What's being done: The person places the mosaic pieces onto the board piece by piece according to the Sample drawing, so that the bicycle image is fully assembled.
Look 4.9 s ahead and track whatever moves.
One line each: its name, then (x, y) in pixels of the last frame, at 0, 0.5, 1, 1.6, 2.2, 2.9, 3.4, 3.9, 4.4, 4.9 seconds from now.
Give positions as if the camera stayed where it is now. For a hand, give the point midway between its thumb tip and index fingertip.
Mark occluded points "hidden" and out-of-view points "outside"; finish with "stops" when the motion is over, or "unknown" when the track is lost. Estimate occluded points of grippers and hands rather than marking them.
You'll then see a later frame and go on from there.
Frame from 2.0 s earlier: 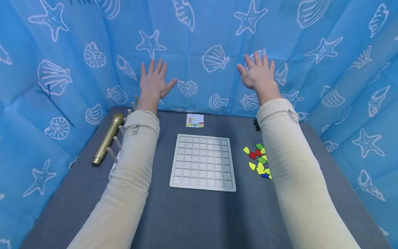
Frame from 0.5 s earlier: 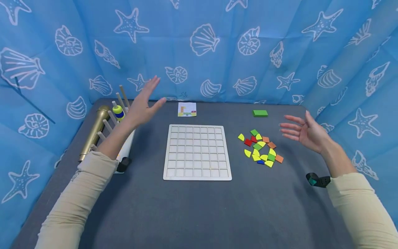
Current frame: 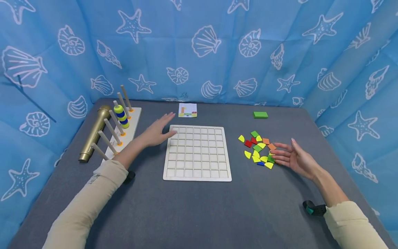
yellow quarter-circle tile: (269, 165) (269, 165) (269, 165) (269, 165) (269, 165) (269, 158) (249, 145) (226, 142) (206, 137) (191, 140)
left hand: (179, 123) (184, 140) unknown
right hand: (286, 142) (278, 147) (275, 147) (272, 158) (270, 164) (270, 159) (251, 147) (230, 141) (210, 137) (195, 139)

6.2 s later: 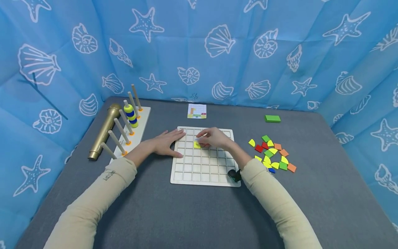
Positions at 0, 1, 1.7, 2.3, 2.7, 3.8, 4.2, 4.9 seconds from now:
orange square tile: (292, 167) (292, 167) (292, 167) (292, 167) (293, 169) (286, 155) (256, 146) (218, 145)
right hand: (201, 140) (263, 131) (298, 144) (298, 158) (294, 165) (291, 154) (260, 145) (222, 144)

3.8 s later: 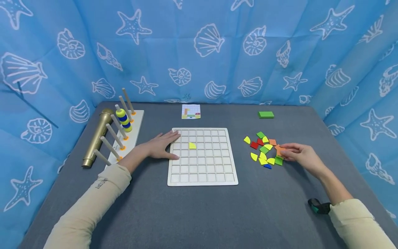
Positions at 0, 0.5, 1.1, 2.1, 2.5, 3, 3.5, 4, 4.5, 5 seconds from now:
orange square tile: (280, 150) (251, 144) (212, 144) (189, 145) (187, 145) stops
right hand: (284, 149) (254, 142) (217, 143) (193, 142) (191, 143) (191, 140) (226, 133) (264, 129) (282, 137) (282, 144)

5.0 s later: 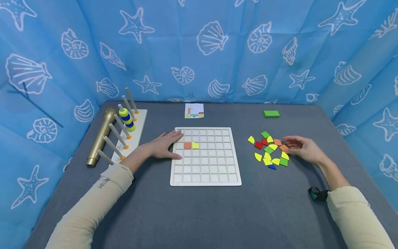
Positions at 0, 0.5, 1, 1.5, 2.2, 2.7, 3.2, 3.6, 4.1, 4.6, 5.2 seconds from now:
orange square tile: (284, 148) (285, 147) (287, 147) (289, 144) (265, 141) (237, 148) (212, 152) (199, 151) (190, 151) stops
right hand: (287, 144) (287, 145) (287, 145) (289, 144) (267, 139) (242, 146) (217, 151) (203, 150) (194, 150) stops

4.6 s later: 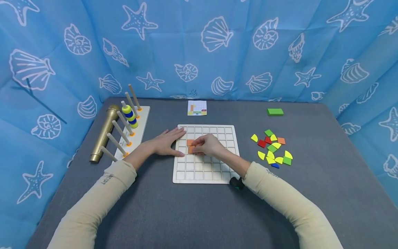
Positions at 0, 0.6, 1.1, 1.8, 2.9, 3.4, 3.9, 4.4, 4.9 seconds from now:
right hand: (195, 148) (195, 147) (202, 144) (248, 127) (287, 121) (285, 127) (285, 135) stops

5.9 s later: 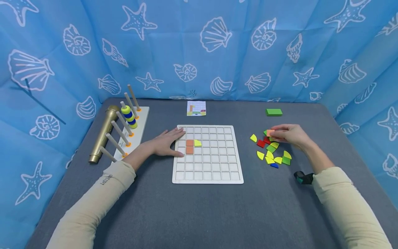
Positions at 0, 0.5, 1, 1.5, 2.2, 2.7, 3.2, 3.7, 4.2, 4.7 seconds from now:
orange square tile: (271, 133) (249, 138) (224, 148) (204, 154) (192, 157) stops
right hand: (274, 131) (254, 136) (230, 146) (210, 153) (196, 156) (196, 155) (197, 155) (216, 147) (249, 139) (275, 143)

